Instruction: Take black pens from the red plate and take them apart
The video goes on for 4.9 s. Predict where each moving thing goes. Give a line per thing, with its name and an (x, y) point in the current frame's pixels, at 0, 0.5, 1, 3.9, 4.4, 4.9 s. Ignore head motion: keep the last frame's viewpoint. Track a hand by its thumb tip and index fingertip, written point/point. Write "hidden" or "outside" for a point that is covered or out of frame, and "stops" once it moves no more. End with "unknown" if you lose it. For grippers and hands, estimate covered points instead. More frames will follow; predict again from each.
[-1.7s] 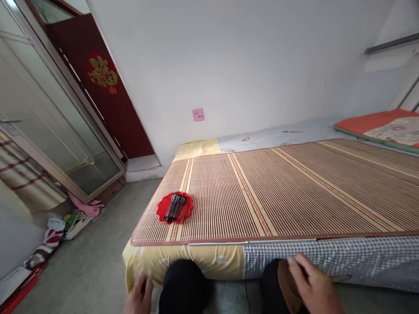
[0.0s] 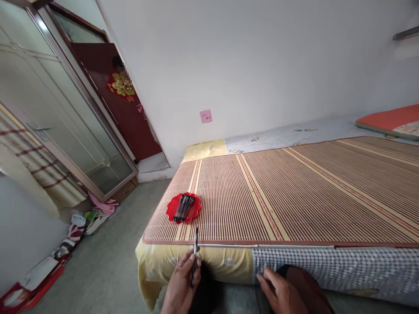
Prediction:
black pen barrel: (194, 257) (219, 290) (229, 293) hidden hidden (201, 283)
black pen cap: (196, 235) (224, 261) (239, 268) (211, 200) stops
left hand: (197, 253)/(196, 251) (219, 286)/(225, 285) (234, 297)/(233, 294) unknown
right hand: (258, 275)/(265, 288) (233, 259)/(228, 264) (232, 267)/(232, 272) (210, 208)/(209, 199) (210, 207)/(209, 200) (210, 206)/(209, 197)

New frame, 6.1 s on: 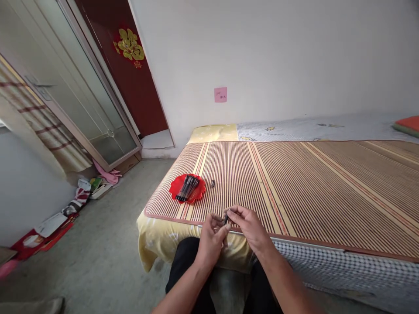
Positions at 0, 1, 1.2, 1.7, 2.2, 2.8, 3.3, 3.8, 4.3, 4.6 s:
black pen barrel: (221, 227) (220, 194) (221, 194) (218, 196) (213, 193) (216, 198) (212, 195) stops
pen ink refill with tip: hidden hidden (227, 183) (248, 183) (218, 197) (219, 200) (214, 197) hidden hidden hidden
left hand: (232, 222)/(221, 223) (225, 193)/(225, 200) (226, 194)/(227, 202) (225, 196)/(223, 202) (214, 197)/(214, 194) (218, 215)/(219, 202) (214, 209)/(217, 203) (210, 208)/(214, 201) stops
right hand: (225, 211)/(225, 212) (227, 186)/(226, 188) (229, 186)/(228, 186) (256, 179)/(257, 179) (217, 191)/(218, 193) (223, 201)/(220, 195) (219, 206)/(212, 197) (217, 206)/(209, 198) stops

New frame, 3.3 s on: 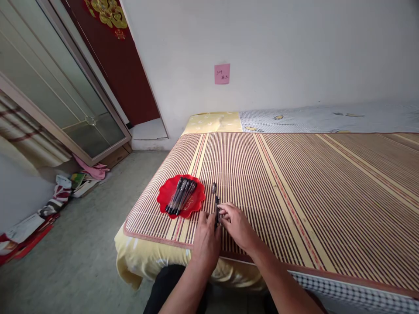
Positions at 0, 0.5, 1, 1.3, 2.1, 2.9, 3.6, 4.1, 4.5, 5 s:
black pen barrel: hidden hidden hidden hidden hidden hidden hidden (176, 192) (182, 182) (232, 209)
black pen cap: hidden hidden hidden hidden hidden hidden hidden hidden (186, 168) (243, 196)
left hand: (216, 225)/(220, 216) (212, 223)/(217, 213) (209, 223)/(216, 213) (209, 222)/(215, 213) (207, 215)/(210, 212) (202, 215)/(205, 211) (220, 231)/(226, 227) (174, 191)/(175, 193) (184, 184)/(183, 184) (242, 204)/(238, 209)
right hand: (222, 219)/(213, 207) (221, 220)/(209, 209) (219, 221)/(208, 210) (219, 221)/(209, 211) (216, 219)/(211, 212) (218, 220)/(211, 210) (219, 211)/(218, 219) (218, 213)/(217, 220) (221, 206)/(220, 215) (242, 192)/(238, 194)

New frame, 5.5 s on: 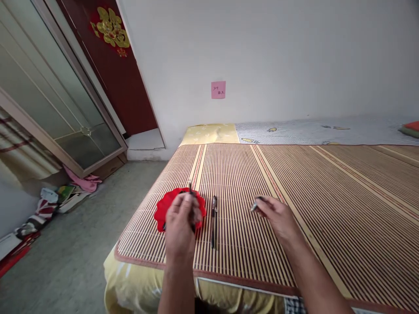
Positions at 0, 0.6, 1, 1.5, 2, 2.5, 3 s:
black pen barrel: (192, 208) (181, 209) (184, 209) (187, 210) (195, 209) (225, 214) (230, 217)
black pen cap: (256, 204) (222, 200) stops
left hand: (195, 197)/(194, 201) (181, 196)/(181, 200) (186, 197)/(184, 200) (189, 197)/(187, 201) (200, 199)/(197, 203) (236, 211)/(228, 213) (240, 215)/(236, 217)
right hand: (255, 199)/(254, 198) (220, 197)/(219, 195) (220, 199)/(218, 197) (220, 201)/(217, 197) (224, 197)/(222, 195) (235, 199)/(234, 201) (238, 202)/(239, 206)

